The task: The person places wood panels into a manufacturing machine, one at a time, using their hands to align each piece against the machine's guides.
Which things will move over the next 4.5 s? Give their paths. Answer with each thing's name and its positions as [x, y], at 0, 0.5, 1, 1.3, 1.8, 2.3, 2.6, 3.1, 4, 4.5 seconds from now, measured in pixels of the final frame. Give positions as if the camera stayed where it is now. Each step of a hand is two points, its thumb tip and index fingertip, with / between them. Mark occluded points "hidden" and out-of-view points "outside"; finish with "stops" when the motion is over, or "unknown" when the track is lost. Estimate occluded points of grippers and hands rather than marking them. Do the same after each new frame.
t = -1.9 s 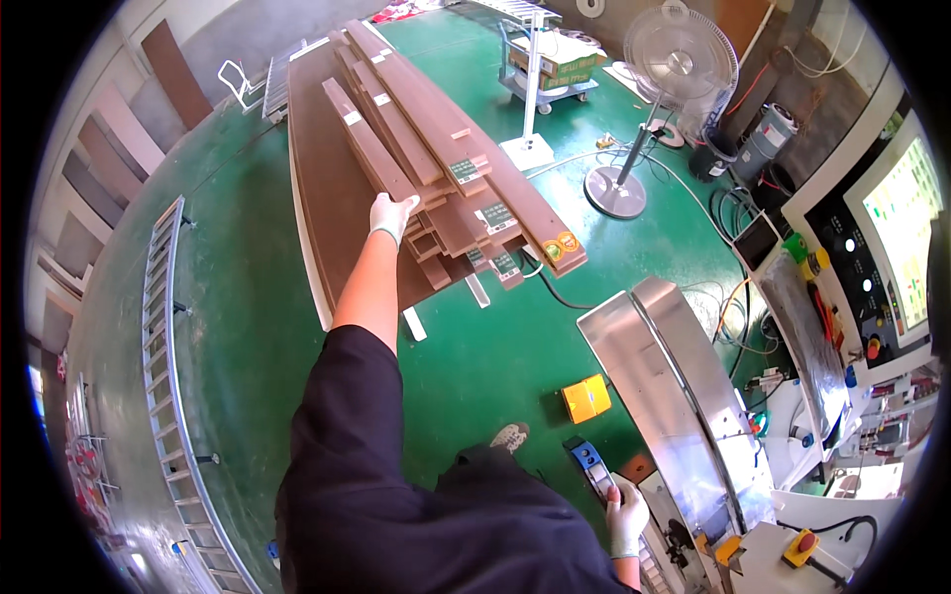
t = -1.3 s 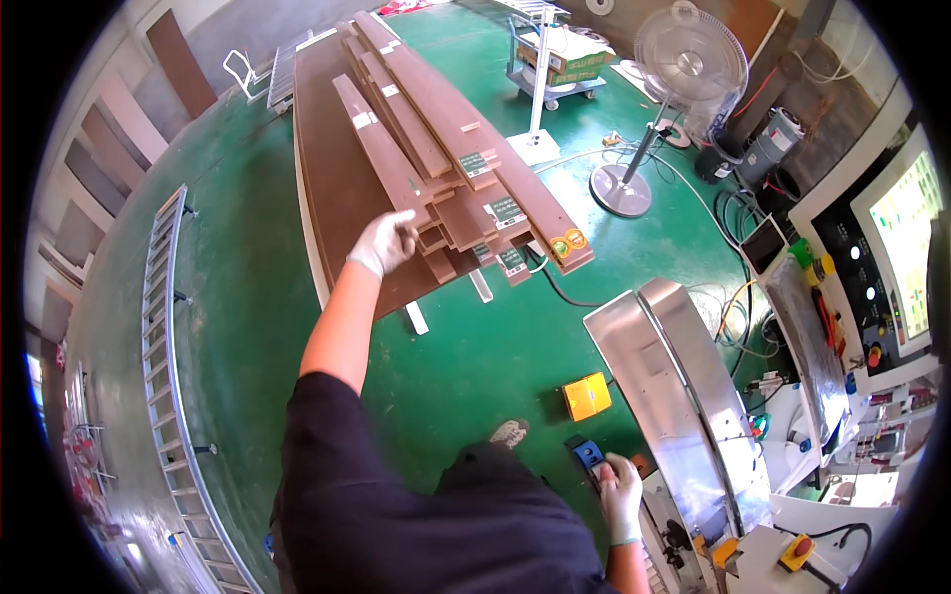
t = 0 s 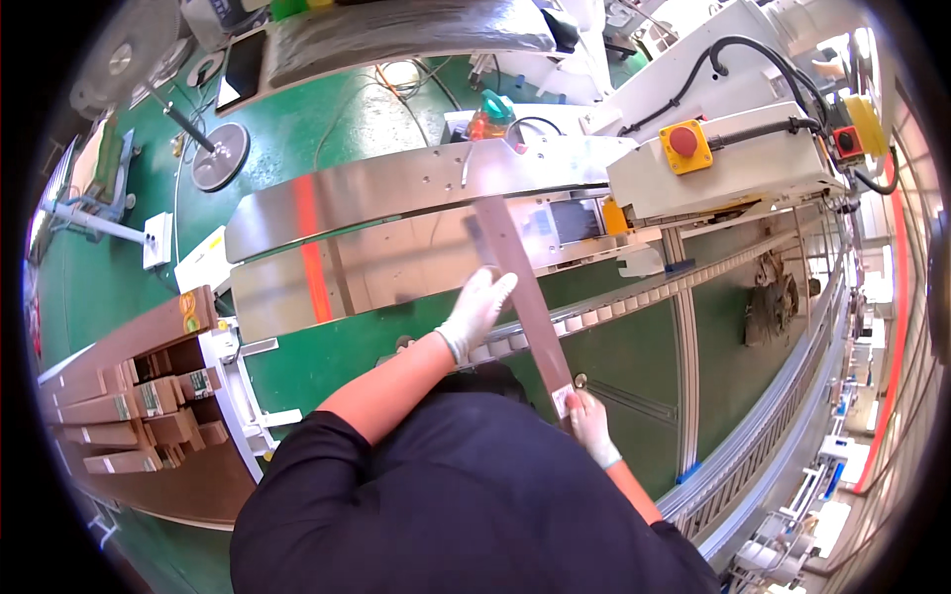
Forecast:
narrow brown wood panel: [538, 327] [572, 317] [624, 294] [655, 298] [708, 281] [746, 299] hidden hidden hidden hidden
narrow brown wood panel: [122, 463] [122, 463] [122, 463] [122, 463] [122, 463] [122, 463] [122, 463] [122, 463] [194, 471] [302, 432]
left hand: [512, 280]/[510, 280] [541, 274]/[546, 292] [600, 260]/[600, 279] [624, 252]/[621, 272] [663, 235]/[659, 249] [565, 322]/[546, 316] [465, 338]/[449, 346] [176, 478]/[182, 465] [297, 422]/[318, 405] [232, 449]/[242, 422]
right hand: [569, 395]/[568, 399] [584, 382]/[580, 395] [631, 362]/[624, 374] [654, 350]/[647, 361] [689, 317]/[686, 316] [593, 301]/[589, 300] [554, 302]/[561, 301] [521, 296]/[536, 300] [324, 396]/[305, 370] [533, 307]/[525, 301]

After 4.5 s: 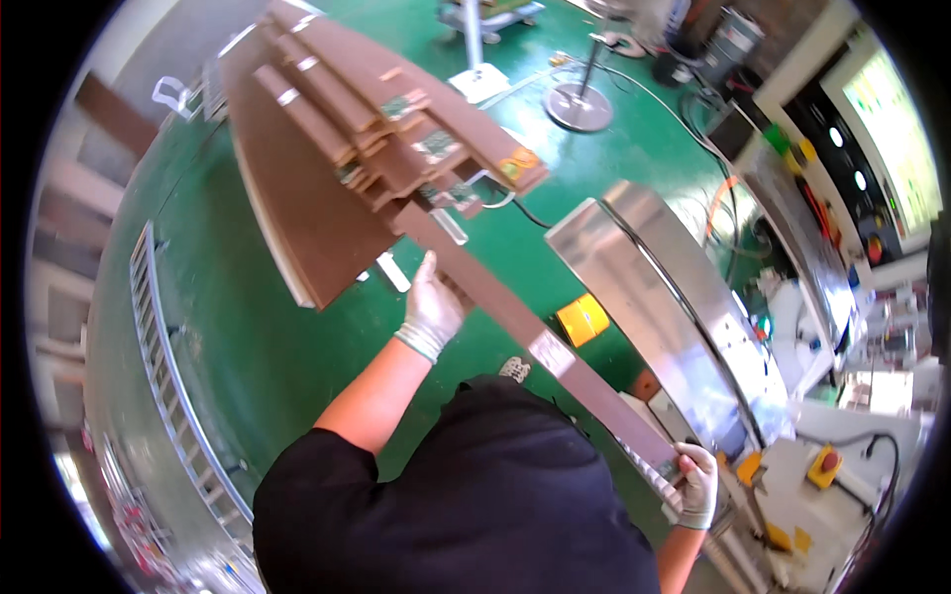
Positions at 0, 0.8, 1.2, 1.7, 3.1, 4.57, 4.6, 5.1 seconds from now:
narrow brown wood panel: [528, 330] [668, 482] [680, 484] [688, 527] hidden hidden hidden hidden
narrow brown wood panel: [302, 116] [302, 116] [302, 116] [302, 116] [302, 116] [328, 146] [331, 157] [442, 252]
left hand: [430, 249]/[461, 252] [690, 443]/[678, 455] [700, 449]/[691, 459] [716, 484]/[704, 489] [619, 406]/[601, 387] [367, 212]/[372, 220] [378, 225]/[384, 234] [498, 299]/[521, 319]
right hand: [684, 456]/[681, 448] [592, 529]/[575, 530] [609, 535]/[586, 541] [633, 561]/[614, 564] [651, 463]/[655, 463] [595, 386]/[598, 377] [591, 381]/[593, 370] [564, 347]/[557, 328]

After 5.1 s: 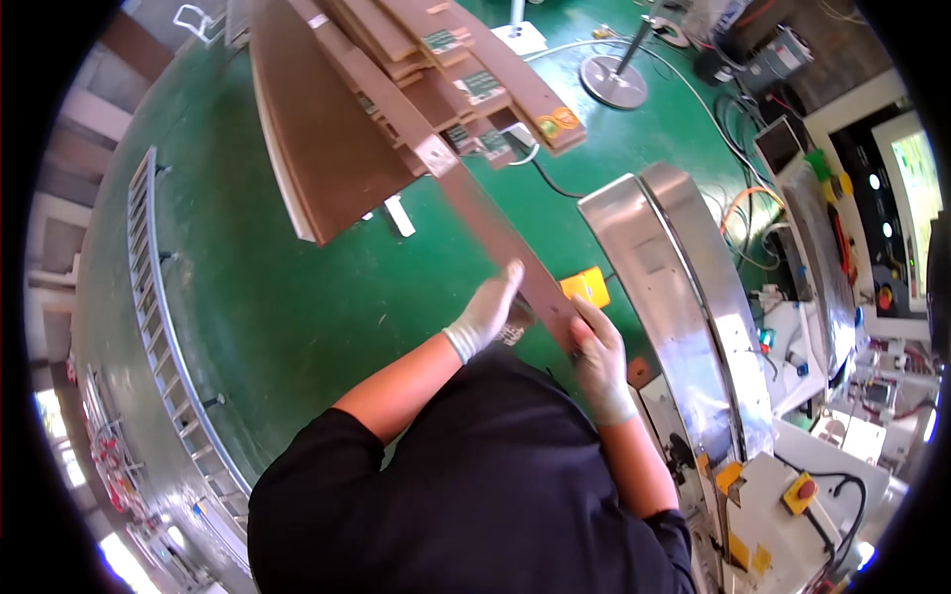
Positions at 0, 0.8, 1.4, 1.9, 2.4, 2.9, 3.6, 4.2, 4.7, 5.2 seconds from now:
narrow brown wood panel: [468, 200] [659, 429] [673, 472] [687, 500] [681, 546] [688, 572] outside hidden hidden hidden
narrow brown wood panel: [327, 37] [327, 37] [327, 37] [327, 37] [327, 37] [327, 37] [327, 37] [327, 37] [331, 57] [404, 127]
left hand: [514, 261]/[533, 285] [673, 390]/[672, 391] [676, 442]/[655, 439] [691, 476]/[674, 485] [699, 506]/[689, 512] [681, 521]/[676, 511] [587, 317]/[572, 311] [353, 84]/[354, 97] [360, 106]/[359, 117] [502, 269]/[507, 275]
right hand: [577, 322]/[570, 301] [559, 507]/[546, 502] [572, 512]/[552, 513] [586, 540]/[567, 542] [605, 562]/[588, 561] [654, 572]/[657, 576] [654, 456]/[651, 468] [638, 416]/[635, 430] [639, 416]/[637, 423] [574, 314]/[574, 289]

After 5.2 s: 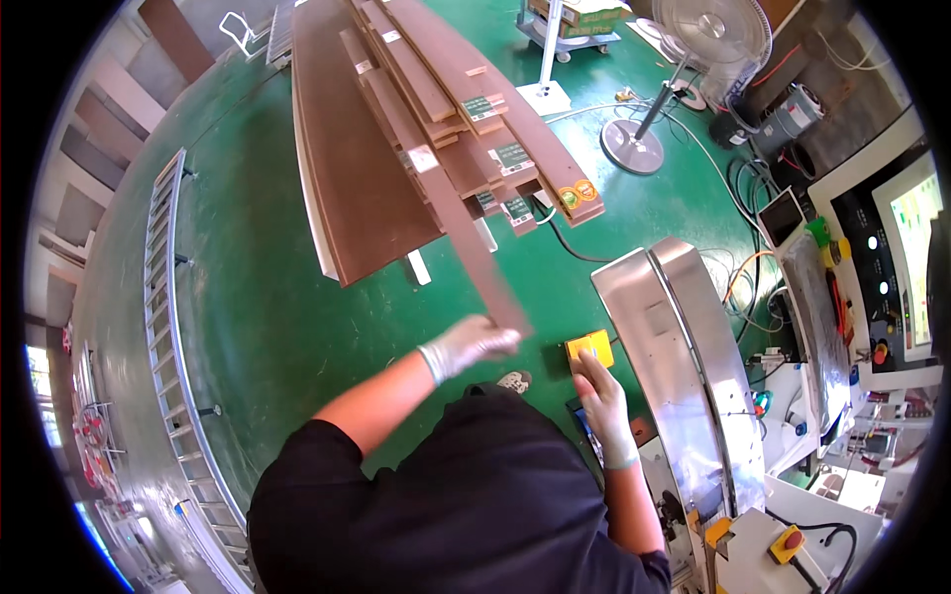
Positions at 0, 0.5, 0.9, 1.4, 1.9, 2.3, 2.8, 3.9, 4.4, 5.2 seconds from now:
narrow brown wood panel: [438, 193] [513, 300] [605, 406] [649, 508] [655, 526] [669, 538] [673, 582] outside outside hidden
narrow brown wood panel: [358, 56] [358, 56] [358, 56] [358, 56] [358, 56] [358, 56] [358, 56] [358, 56] [358, 56] [376, 90]
left hand: [515, 331]/[519, 335] [464, 246]/[489, 246] [574, 320]/[586, 330] [670, 472]/[663, 474] [667, 492]/[652, 489] [671, 513]/[656, 510] [678, 541]/[665, 545] [670, 502]/[696, 480] [490, 274]/[480, 297] [371, 127]/[374, 142]
right hand: [579, 376]/[580, 353] [625, 451]/[623, 429] [601, 569]/[609, 564] [537, 544]/[527, 543] [556, 558]/[534, 556] [567, 577]/[542, 577] outside [639, 538]/[647, 532] [652, 524]/[647, 528] [643, 486]/[645, 482]

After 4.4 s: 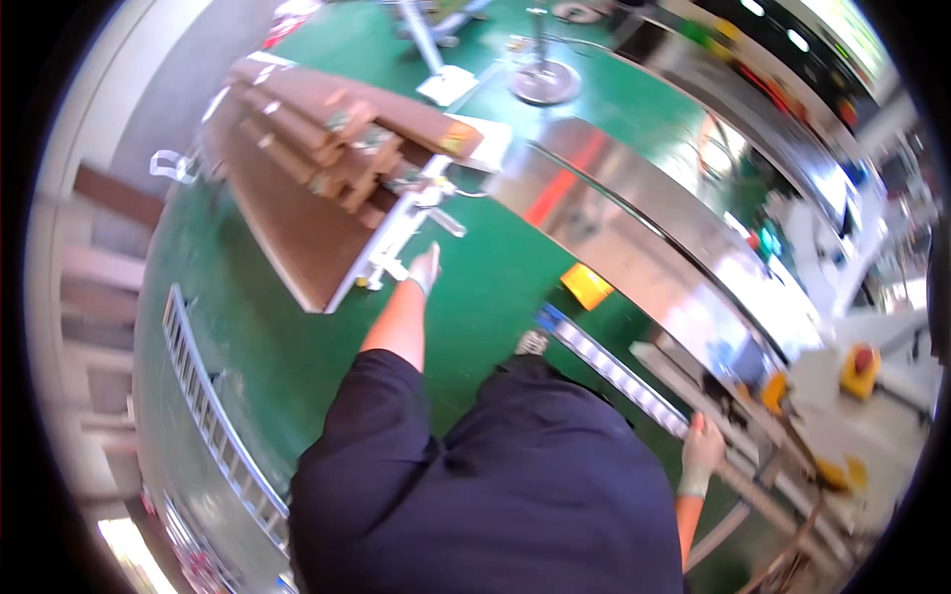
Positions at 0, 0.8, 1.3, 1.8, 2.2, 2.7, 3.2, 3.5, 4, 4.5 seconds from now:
narrow brown wood panel: [278, 151] [273, 156] [284, 169] [319, 201] [347, 228] [377, 236] [617, 328] [668, 392] [697, 409] [738, 454]
left hand: [433, 244]/[439, 269] [292, 181]/[301, 191] [312, 199]/[312, 203] [433, 286]/[451, 283] [353, 244]/[396, 245] [330, 235]/[349, 223] [617, 269]/[621, 270] [684, 356]/[685, 365] [695, 382]/[681, 395] [730, 421]/[721, 428]
right hand: [698, 415]/[698, 422] [665, 376]/[668, 372] [662, 371]/[664, 370] [449, 286]/[455, 272] [469, 300]/[464, 272] [652, 367]/[638, 332] [610, 493]/[606, 491] [587, 478]/[578, 483] [618, 495]/[601, 503] [664, 524]/[649, 528]

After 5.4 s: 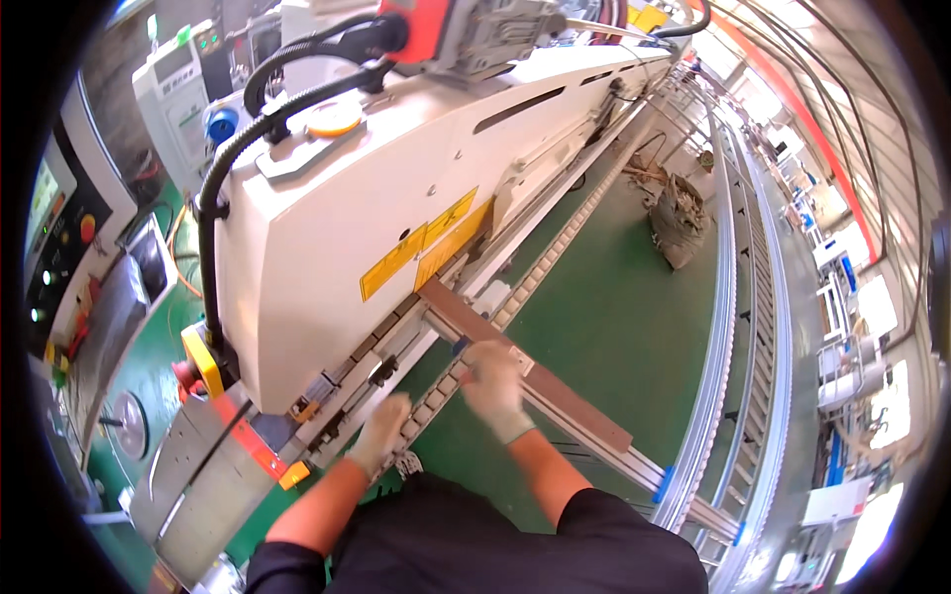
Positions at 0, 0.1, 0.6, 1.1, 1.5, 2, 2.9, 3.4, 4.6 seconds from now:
narrow brown wood panel: hidden hidden hidden hidden hidden hidden hidden [246, 568] [302, 473]
left hand: [407, 408]/[408, 408] [378, 441]/[379, 433] [309, 548]/[291, 534] outside unknown
right hand: [466, 371]/[471, 358] [399, 409]/[402, 397] [325, 503]/[342, 492] [266, 556]/[276, 548] [266, 552]/[274, 542] [237, 588]/[237, 582] [302, 532]/[278, 528] [437, 576]/[449, 572] [454, 526]/[467, 534]

